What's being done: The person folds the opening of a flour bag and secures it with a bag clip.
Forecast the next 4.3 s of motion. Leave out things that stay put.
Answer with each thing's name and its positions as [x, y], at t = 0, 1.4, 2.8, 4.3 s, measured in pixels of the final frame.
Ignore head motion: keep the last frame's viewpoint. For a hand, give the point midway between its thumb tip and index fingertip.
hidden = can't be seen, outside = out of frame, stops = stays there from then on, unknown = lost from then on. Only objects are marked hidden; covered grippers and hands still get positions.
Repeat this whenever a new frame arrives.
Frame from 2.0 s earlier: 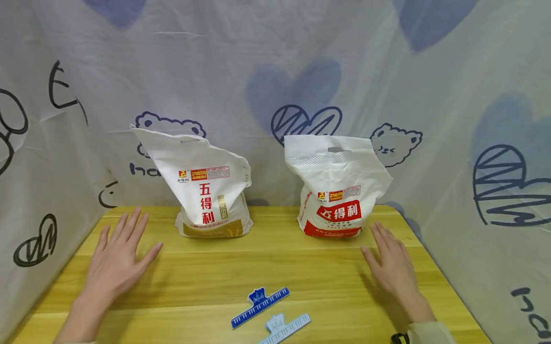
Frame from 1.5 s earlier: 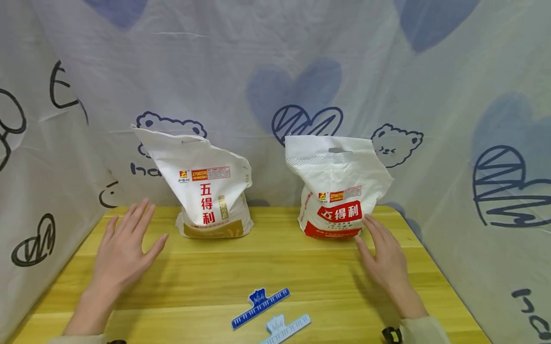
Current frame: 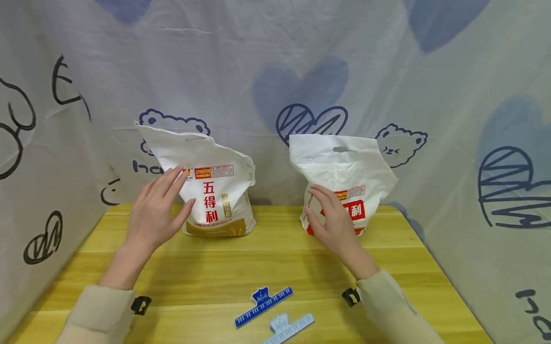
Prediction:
left hand: [193, 185] [206, 150] [211, 148] [192, 159]
right hand: [304, 198] [263, 175] [249, 169] [240, 183]

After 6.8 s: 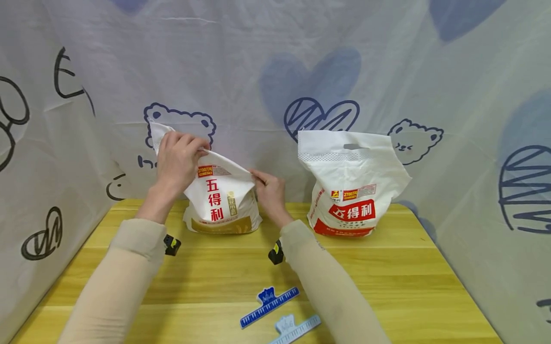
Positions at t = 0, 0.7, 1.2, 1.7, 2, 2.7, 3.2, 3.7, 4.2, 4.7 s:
right hand: [251, 174] [251, 174] [257, 180] [259, 208] [257, 228] [255, 271] [259, 288] stops

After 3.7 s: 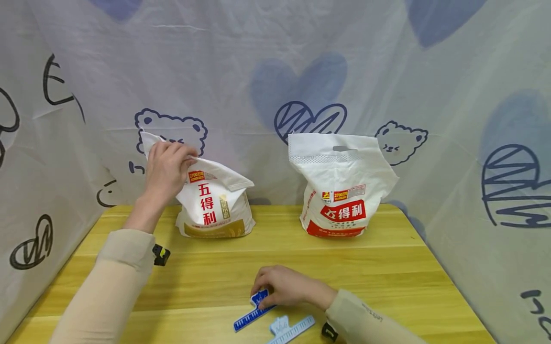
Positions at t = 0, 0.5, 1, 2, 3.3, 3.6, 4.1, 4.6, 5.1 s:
dark blue bag clip: [262, 308] [262, 308] [260, 311] [253, 287] [248, 230] [247, 221] [240, 203] [236, 184] [234, 173]
right hand: [254, 295] [254, 293] [253, 294] [255, 276] [256, 228] [254, 218] [250, 201] [246, 186] [246, 176]

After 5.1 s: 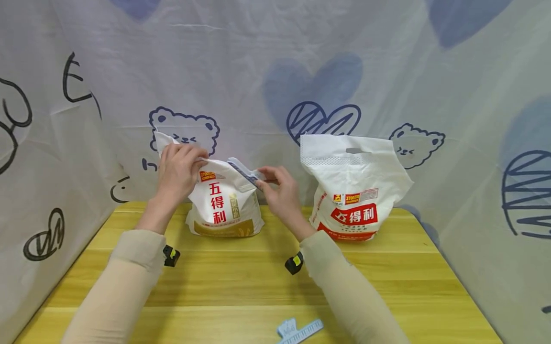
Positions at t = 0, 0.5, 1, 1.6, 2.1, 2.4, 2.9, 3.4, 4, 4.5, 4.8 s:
dark blue bag clip: [245, 173] [243, 165] [236, 167] [229, 170] [228, 167] [228, 167] [237, 169] stops
left hand: [209, 160] [209, 159] [208, 159] [206, 157] [208, 157] [207, 157] [202, 161] [207, 169] [240, 176] [267, 175] [283, 172]
right hand: [257, 177] [252, 165] [244, 165] [238, 168] [239, 167] [240, 166] [253, 170] [276, 175] [314, 183] [347, 189] [365, 189]

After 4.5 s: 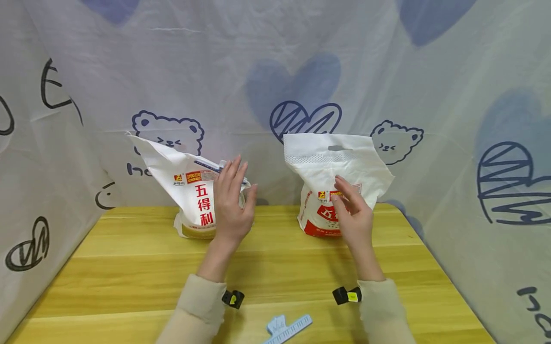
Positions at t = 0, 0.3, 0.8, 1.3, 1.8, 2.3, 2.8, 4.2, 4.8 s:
left hand: [250, 174] [267, 171] [290, 164] [308, 154] [332, 149] [349, 147] [352, 153] [342, 165] [345, 164]
right hand: [330, 186] [348, 185] [375, 179] [386, 169] [383, 166] [377, 170] [375, 172] [370, 178] [367, 181]

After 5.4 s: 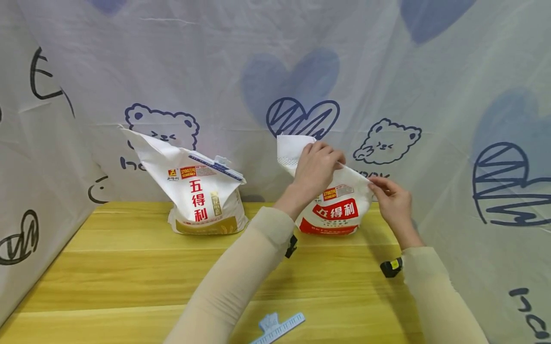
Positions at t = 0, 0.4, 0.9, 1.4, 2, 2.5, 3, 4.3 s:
left hand: [337, 165] [337, 165] [334, 167] [332, 170] [331, 175] stops
right hand: [364, 181] [364, 180] [365, 183] [351, 211] [310, 251] [278, 282] [263, 303] [270, 313]

